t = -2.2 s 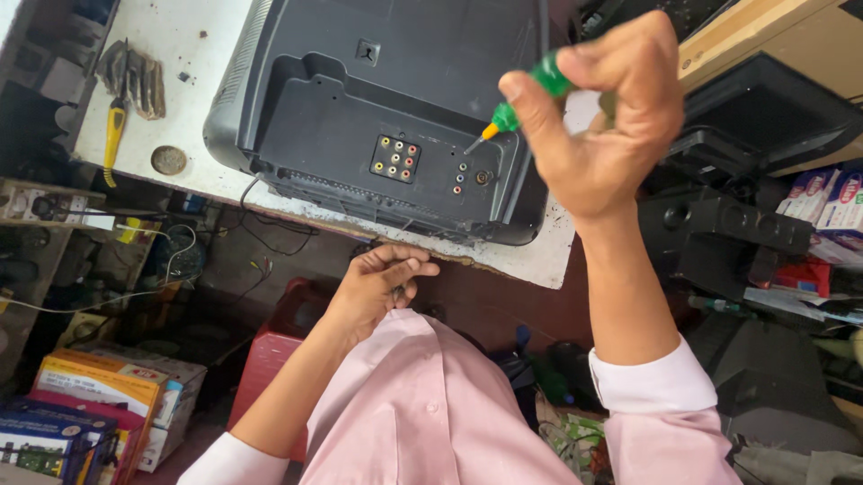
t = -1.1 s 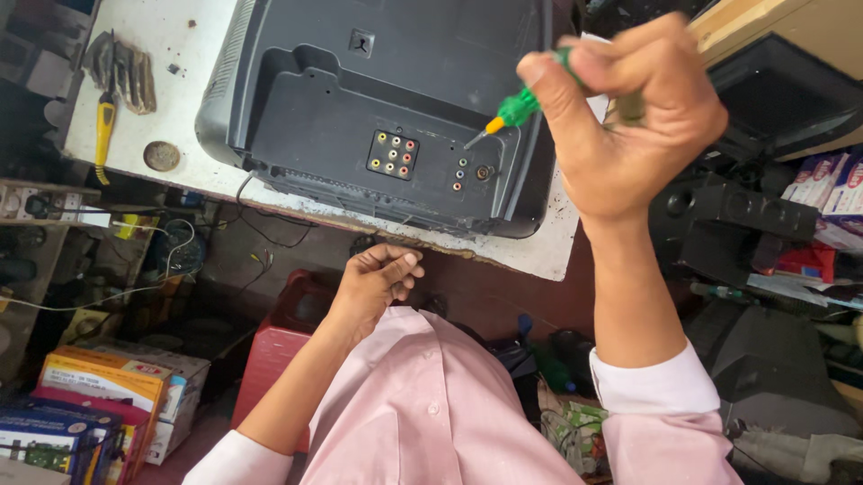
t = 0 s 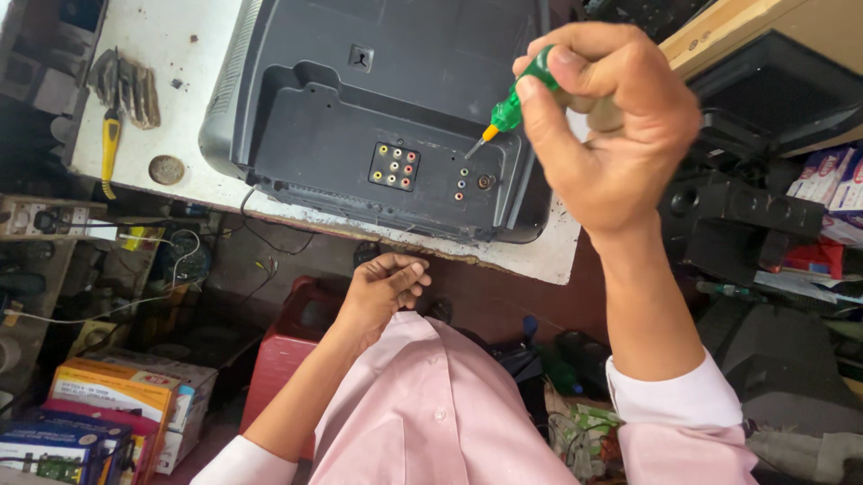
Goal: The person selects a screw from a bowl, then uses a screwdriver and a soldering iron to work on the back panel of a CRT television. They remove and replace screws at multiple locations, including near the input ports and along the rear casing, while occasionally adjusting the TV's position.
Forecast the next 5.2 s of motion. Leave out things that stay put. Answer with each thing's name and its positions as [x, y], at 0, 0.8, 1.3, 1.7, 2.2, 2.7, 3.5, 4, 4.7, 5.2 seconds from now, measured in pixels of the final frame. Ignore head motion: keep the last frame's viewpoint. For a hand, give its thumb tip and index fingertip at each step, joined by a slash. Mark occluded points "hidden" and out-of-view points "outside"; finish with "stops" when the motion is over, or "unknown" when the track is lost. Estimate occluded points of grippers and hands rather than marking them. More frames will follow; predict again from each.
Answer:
green-handled screwdriver: [512, 108] [577, 147] [663, 325] [672, 318] [658, 294] [606, 242] [581, 234] [580, 235] [569, 233] [579, 231]
left hand: [418, 267]/[423, 266] [453, 291]/[462, 285] [540, 309]/[548, 305] [555, 312]/[561, 308] [543, 290]/[551, 282] [484, 295]/[494, 300] [469, 298]/[480, 299] [468, 298]/[480, 301] [469, 302]/[481, 302] [459, 320]/[470, 308]
right hand: [517, 88]/[578, 92] [560, 160]/[656, 127] [674, 324]/[745, 317] [678, 317]/[737, 300] [658, 297]/[713, 283] [602, 246]/[640, 233] [574, 241]/[600, 222] [572, 241]/[598, 223] [551, 236]/[582, 212] [564, 231]/[585, 222]

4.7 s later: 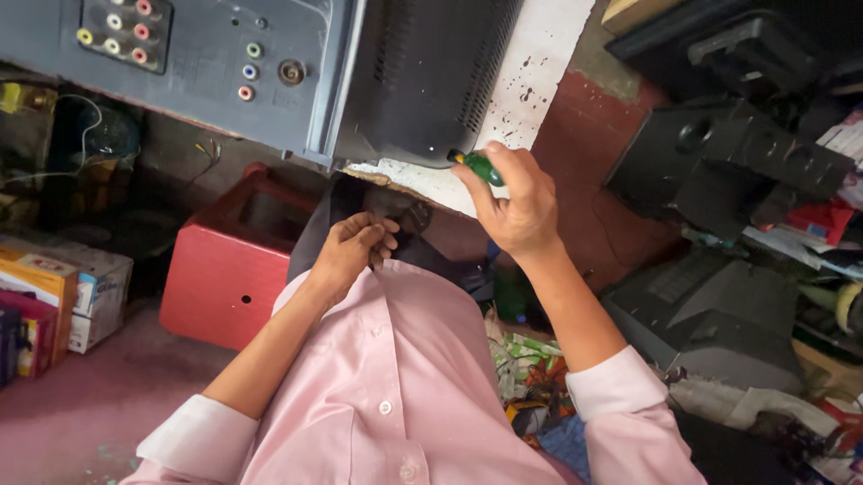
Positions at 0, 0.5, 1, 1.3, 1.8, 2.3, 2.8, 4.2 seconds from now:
green-handled screwdriver: [476, 164] [482, 166] [464, 159] [473, 158] [469, 158] [470, 147] [463, 135] [468, 131]
left hand: [379, 228]/[393, 230] [360, 247]/[374, 236] [369, 243]/[375, 232] [385, 221]/[396, 210] [389, 213]/[396, 205] [419, 238]/[425, 224] [404, 227]/[411, 214] [394, 235]/[401, 226]
right hand: [459, 165]/[491, 138] [465, 162]/[487, 154] [471, 152]/[500, 163] [480, 154]/[508, 165] [467, 168]/[500, 170] [473, 142]/[502, 142] [467, 123]/[499, 118] [469, 138]/[499, 132]

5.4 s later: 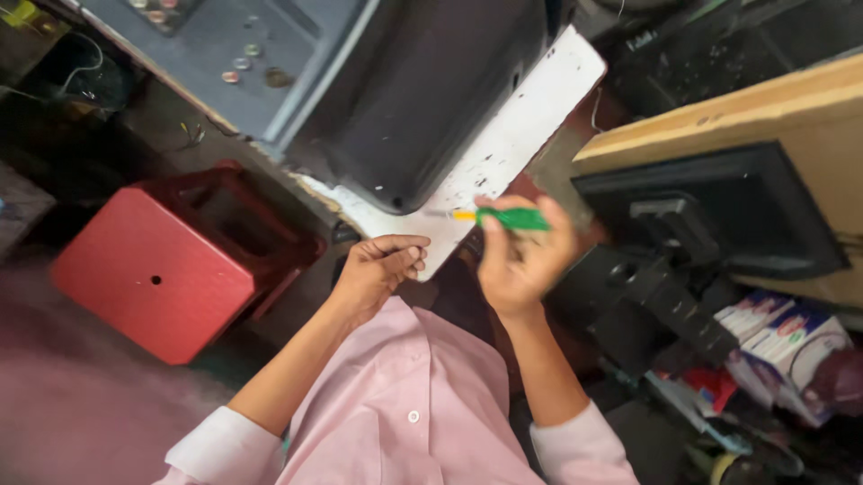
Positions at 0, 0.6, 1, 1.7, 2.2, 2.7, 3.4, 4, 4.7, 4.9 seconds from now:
green-handled screwdriver: [491, 217] [680, 187] [675, 115] [572, 45] [558, 44] [552, 39] [539, 47] [526, 46] [531, 37] [529, 31]
left hand: [415, 252]/[425, 242] [562, 208]/[570, 197] [562, 162]/[568, 151] [512, 165]/[517, 158] [513, 170]/[517, 160] [513, 172]/[517, 163] [493, 173]/[497, 162] [506, 154]/[502, 152] [495, 151]/[492, 147] [498, 153]/[495, 149]
right hand: [488, 221]/[542, 197] [691, 183]/[763, 161] [678, 115]/[749, 66] [566, 56]/[591, 17] [550, 55]/[571, 20] [538, 56]/outside [536, 39]/[555, 22] [515, 40]/[537, 24] [516, 43]/[543, 28] [514, 34]/[539, 22]

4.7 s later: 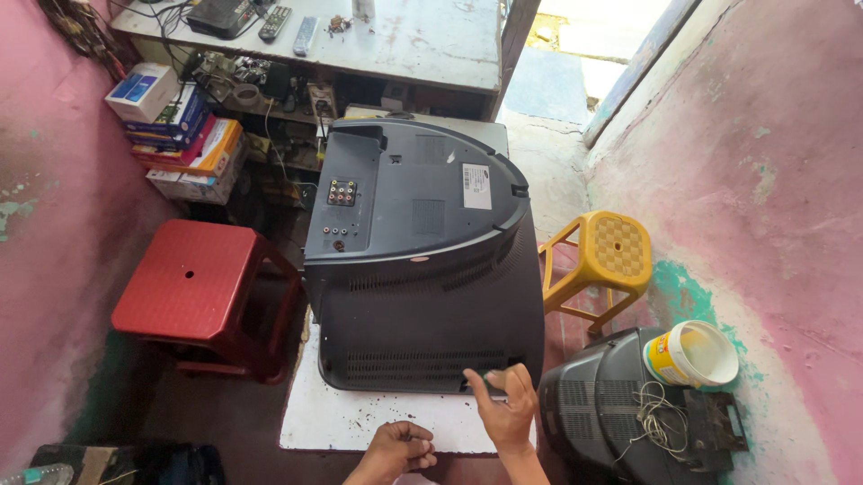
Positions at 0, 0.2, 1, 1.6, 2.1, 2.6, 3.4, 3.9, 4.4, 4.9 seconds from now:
green-handled screwdriver: [480, 380] [482, 376] [482, 376] [481, 375] [481, 385] [482, 382] [489, 379] [508, 402] [568, 460] [587, 458]
left hand: [425, 442]/[427, 438] [425, 445]/[427, 441] [421, 447]/[426, 443] [426, 446]/[427, 450] [429, 445]/[427, 450] [429, 449]/[428, 454] [430, 450]/[433, 452] [449, 425]/[451, 425] [488, 442]/[492, 443] [506, 452]/[511, 452]
right hand: [470, 374]/[490, 382] [473, 368]/[491, 377] [475, 376]/[489, 380] [476, 378]/[489, 379] [476, 381]/[492, 382] [478, 374]/[489, 382] [483, 381]/[502, 380] [507, 405]/[541, 384] [579, 462]/[626, 456] [594, 458]/[634, 444]

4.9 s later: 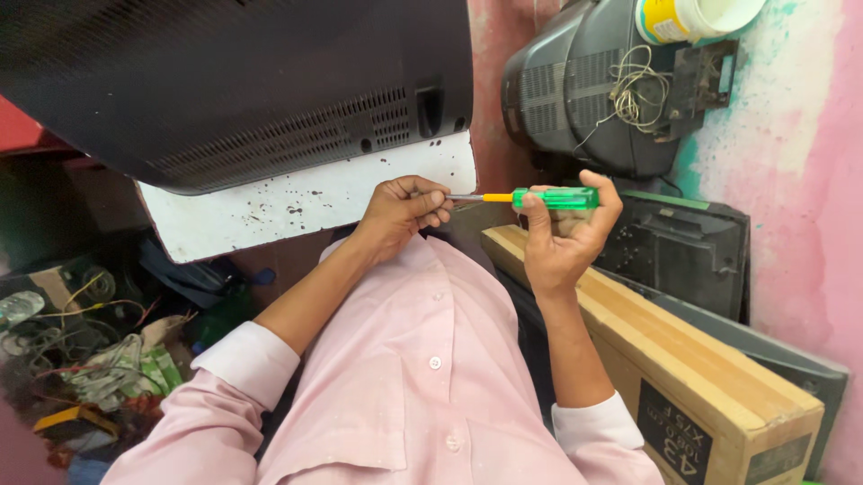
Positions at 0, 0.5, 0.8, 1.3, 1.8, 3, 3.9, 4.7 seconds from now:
green-handled screwdriver: [523, 198] [522, 149] [507, 131] [495, 126] [495, 115] [494, 115] [487, 113] [484, 110]
left hand: [438, 193]/[444, 190] [438, 181]/[445, 180] [419, 190]/[430, 183] [415, 193]/[429, 187] [412, 188]/[427, 183] [425, 179]/[433, 176] [421, 154]/[422, 173] [418, 155]/[418, 173]
right hand: [532, 195]/[584, 172] [522, 154]/[556, 139] [507, 135]/[533, 116] [479, 128]/[509, 96] [500, 122]/[523, 86] [498, 113]/[514, 81] [494, 100]/[518, 108] [483, 108]/[508, 113]

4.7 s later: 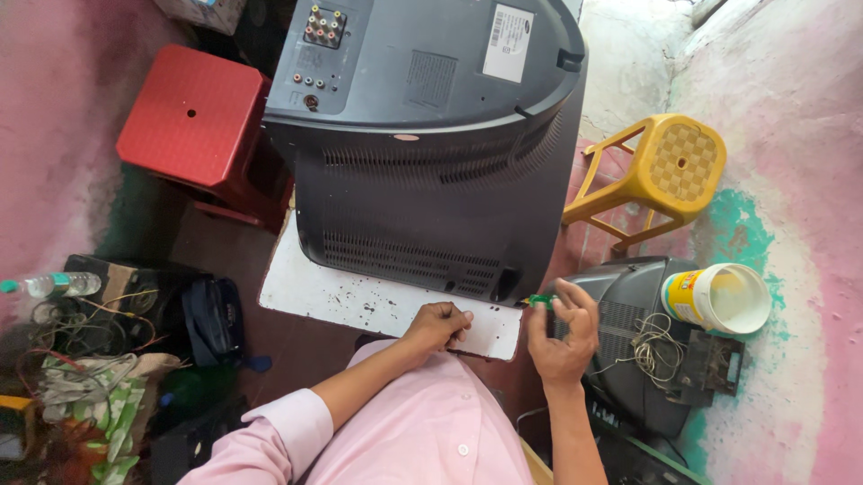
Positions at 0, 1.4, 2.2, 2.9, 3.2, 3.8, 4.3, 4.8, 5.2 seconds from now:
green-handled screwdriver: [539, 300] [542, 307] [548, 302] [622, 301] [699, 272] [706, 230] [688, 137] [603, 130] [598, 128]
left hand: [470, 314]/[464, 328] [460, 338]/[464, 339] [474, 361]/[478, 363] [534, 298]/[539, 296] [594, 286]/[597, 281] [610, 266]/[613, 260] [609, 196]/[606, 192] [590, 209]/[594, 198] [589, 217]/[591, 201]
right hand: [539, 300]/[557, 310] [547, 300]/[561, 304] [548, 308]/[570, 306] [630, 303]/[690, 287] [706, 274]/[768, 251] [712, 231]/[761, 188] [692, 142]/[742, 102] [606, 139]/[621, 108] [598, 136]/[610, 108]

